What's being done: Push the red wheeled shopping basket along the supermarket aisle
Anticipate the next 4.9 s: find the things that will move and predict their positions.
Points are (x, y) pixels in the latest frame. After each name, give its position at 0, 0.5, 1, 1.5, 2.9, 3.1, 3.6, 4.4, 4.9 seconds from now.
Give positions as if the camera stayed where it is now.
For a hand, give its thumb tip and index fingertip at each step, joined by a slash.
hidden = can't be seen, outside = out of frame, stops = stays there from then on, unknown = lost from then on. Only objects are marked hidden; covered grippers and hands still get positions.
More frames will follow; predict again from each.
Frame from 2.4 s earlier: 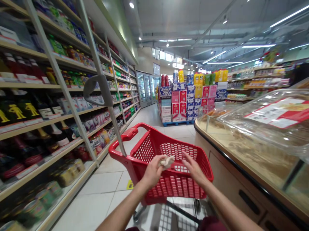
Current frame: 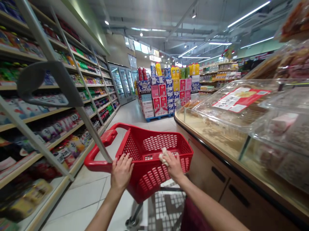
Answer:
crumpled white wiping cloth: (164, 156) (182, 150) (169, 156) (178, 153) (164, 158) (184, 151) (183, 152) (179, 153) (167, 158)
right hand: (169, 163)/(163, 157) (179, 158)/(173, 151) (170, 154)/(167, 151) (182, 156)/(177, 150) (175, 159)/(168, 151) (182, 157)/(176, 150) (185, 157)/(179, 149) (181, 157)/(177, 150) (176, 161)/(169, 153)

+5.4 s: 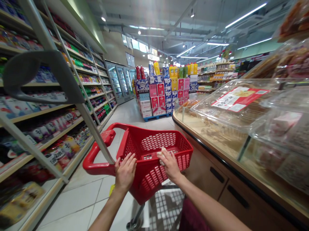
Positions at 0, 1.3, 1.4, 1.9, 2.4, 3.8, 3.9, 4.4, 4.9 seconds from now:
crumpled white wiping cloth: (162, 156) (159, 158) (166, 156) (186, 151) (175, 153) (158, 157) (179, 152) (169, 153) (173, 155)
right hand: (173, 160)/(164, 153) (170, 160)/(163, 154) (172, 159)/(166, 153) (180, 156)/(177, 150) (176, 157)/(172, 152) (167, 161)/(160, 156) (174, 158)/(169, 153) stops

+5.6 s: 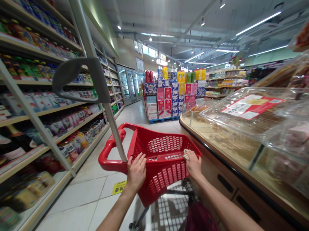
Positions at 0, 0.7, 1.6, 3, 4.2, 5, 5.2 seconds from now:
crumpled white wiping cloth: (186, 155) (163, 157) (136, 165) (167, 159) (168, 160) (181, 160) (192, 162)
left hand: (145, 164)/(149, 159) (127, 169)/(130, 160) (116, 170)/(126, 159) (111, 168)/(118, 161) (141, 166)/(144, 158) (135, 165)/(139, 158) (138, 165)/(141, 160)
right hand: (181, 160)/(176, 154) (159, 161)/(155, 155) (140, 170)/(133, 161) (164, 161)/(158, 157) (177, 165)/(170, 157) (184, 167)/(179, 157) (191, 165)/(187, 159)

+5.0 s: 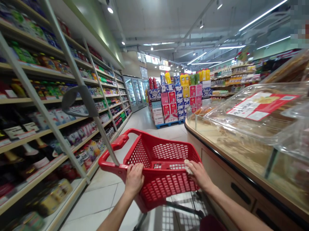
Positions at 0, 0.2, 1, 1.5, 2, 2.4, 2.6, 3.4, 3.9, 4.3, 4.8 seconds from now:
crumpled white wiping cloth: (188, 167) (201, 169) (192, 167) (199, 166) (196, 165) (188, 164) (160, 171) (160, 168) (151, 178) (149, 159) (138, 160)
left hand: (142, 173)/(145, 166) (144, 172)/(147, 168) (146, 171)/(147, 169) (148, 171)/(149, 169) (148, 172)/(149, 169) (148, 172)/(148, 173) (149, 173)/(149, 174) (122, 170)/(123, 171) (137, 171)/(138, 173) (144, 176)/(145, 170) (136, 156)/(137, 150)
right hand: (192, 174)/(186, 164) (200, 172)/(195, 166) (195, 166)/(190, 159) (199, 170)/(193, 163) (194, 170)/(190, 165) (188, 167)/(182, 164) (171, 174)/(164, 171) (162, 168)/(157, 166) (152, 171)/(147, 164) (152, 162)/(143, 164) (160, 160)/(154, 150)

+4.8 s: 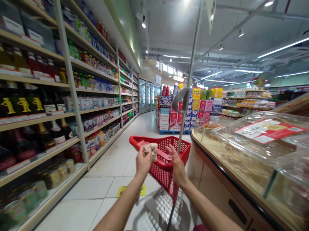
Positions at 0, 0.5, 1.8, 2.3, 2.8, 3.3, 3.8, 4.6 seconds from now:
crumpled white wiping cloth: (151, 151) (154, 144) (153, 146) (169, 150) (169, 149) (153, 146) (173, 151) (172, 149)
left hand: (150, 147)/(151, 143) (160, 149)/(163, 147) (160, 149)/(160, 147) (165, 153)/(166, 149) (168, 152)/(170, 149) (162, 147)/(164, 147) (169, 151)/(171, 149) (166, 152)/(169, 150)
right hand: (171, 155)/(166, 146) (183, 155)/(181, 148) (178, 152)/(175, 146) (178, 154)/(177, 146) (180, 153)/(180, 145) (182, 153)/(182, 145) (181, 153)/(181, 145) (179, 152)/(177, 146)

